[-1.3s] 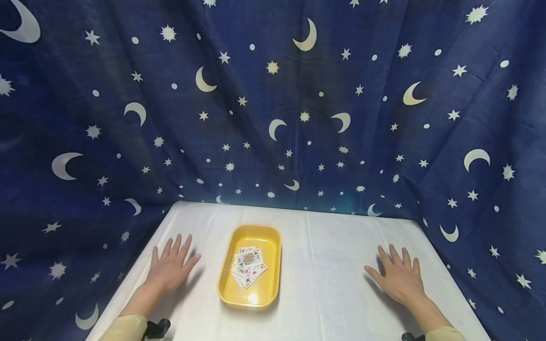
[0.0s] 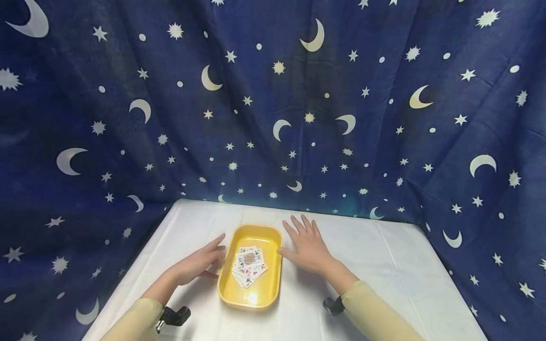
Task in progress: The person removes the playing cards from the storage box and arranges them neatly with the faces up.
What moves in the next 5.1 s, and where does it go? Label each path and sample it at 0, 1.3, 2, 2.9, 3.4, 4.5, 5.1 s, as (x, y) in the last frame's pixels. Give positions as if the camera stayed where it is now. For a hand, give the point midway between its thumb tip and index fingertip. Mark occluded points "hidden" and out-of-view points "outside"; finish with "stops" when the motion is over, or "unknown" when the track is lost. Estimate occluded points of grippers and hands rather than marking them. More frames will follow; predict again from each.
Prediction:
black-suit face card: (249, 259) (246, 258) (247, 259) (249, 264) (251, 263) (307, 232) (305, 251)
right hand: (282, 236) (246, 266) (251, 271) (252, 270) (254, 270) (310, 235) (307, 253)

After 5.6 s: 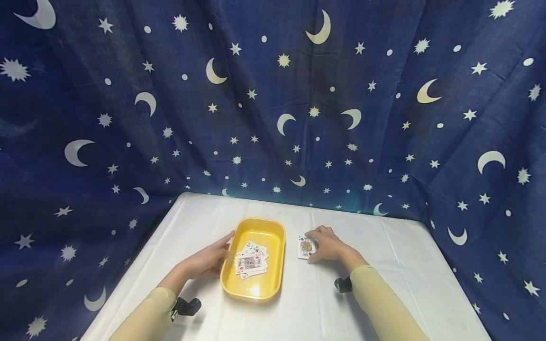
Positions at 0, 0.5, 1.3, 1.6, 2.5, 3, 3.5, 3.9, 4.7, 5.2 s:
right hand: (308, 250) (308, 250) (308, 238) (303, 228) (263, 244) (250, 268) (249, 270) (253, 271) stops

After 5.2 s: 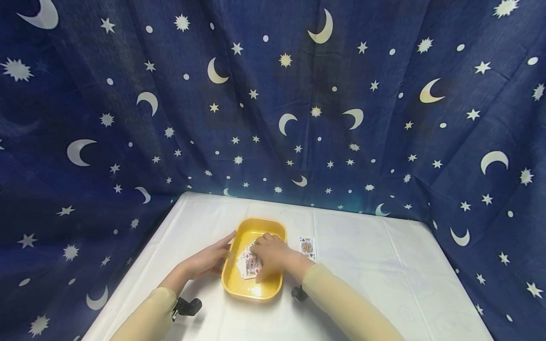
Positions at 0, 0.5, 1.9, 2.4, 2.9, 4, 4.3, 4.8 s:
red diamond face card: (253, 264) (253, 263) (272, 241) (312, 232) (329, 242) (331, 250) stops
right hand: (254, 267) (254, 267) (273, 244) (314, 235) (332, 243) (334, 253) stops

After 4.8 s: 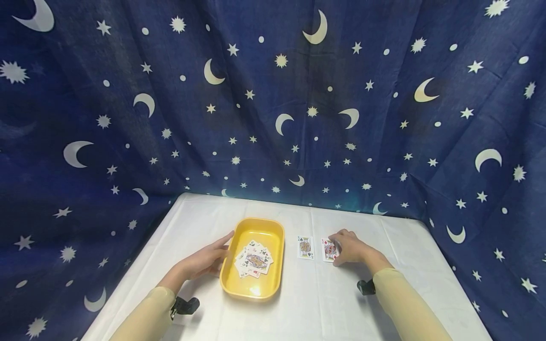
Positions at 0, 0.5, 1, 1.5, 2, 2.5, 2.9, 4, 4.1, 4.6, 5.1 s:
right hand: (334, 254) (334, 254) (334, 254) (325, 240) (291, 231) (265, 241) (260, 257) (257, 266) stops

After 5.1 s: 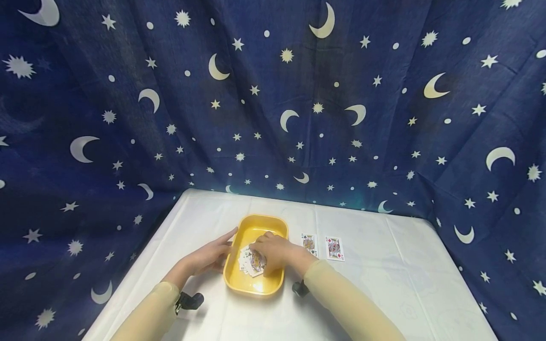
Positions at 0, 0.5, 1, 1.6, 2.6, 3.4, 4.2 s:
black club face card with yellow figure: (257, 260) (257, 261) (255, 260) (258, 248) (325, 232) (353, 243) (361, 250)
right hand: (258, 263) (258, 263) (257, 262) (259, 251) (328, 234) (357, 246) (366, 255)

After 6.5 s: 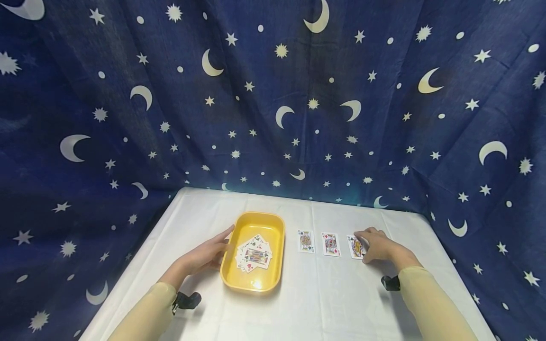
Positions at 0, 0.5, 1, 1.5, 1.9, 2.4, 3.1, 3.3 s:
right hand: (362, 250) (359, 242) (322, 225) (274, 243) (262, 257) (255, 269) (257, 266) (257, 264)

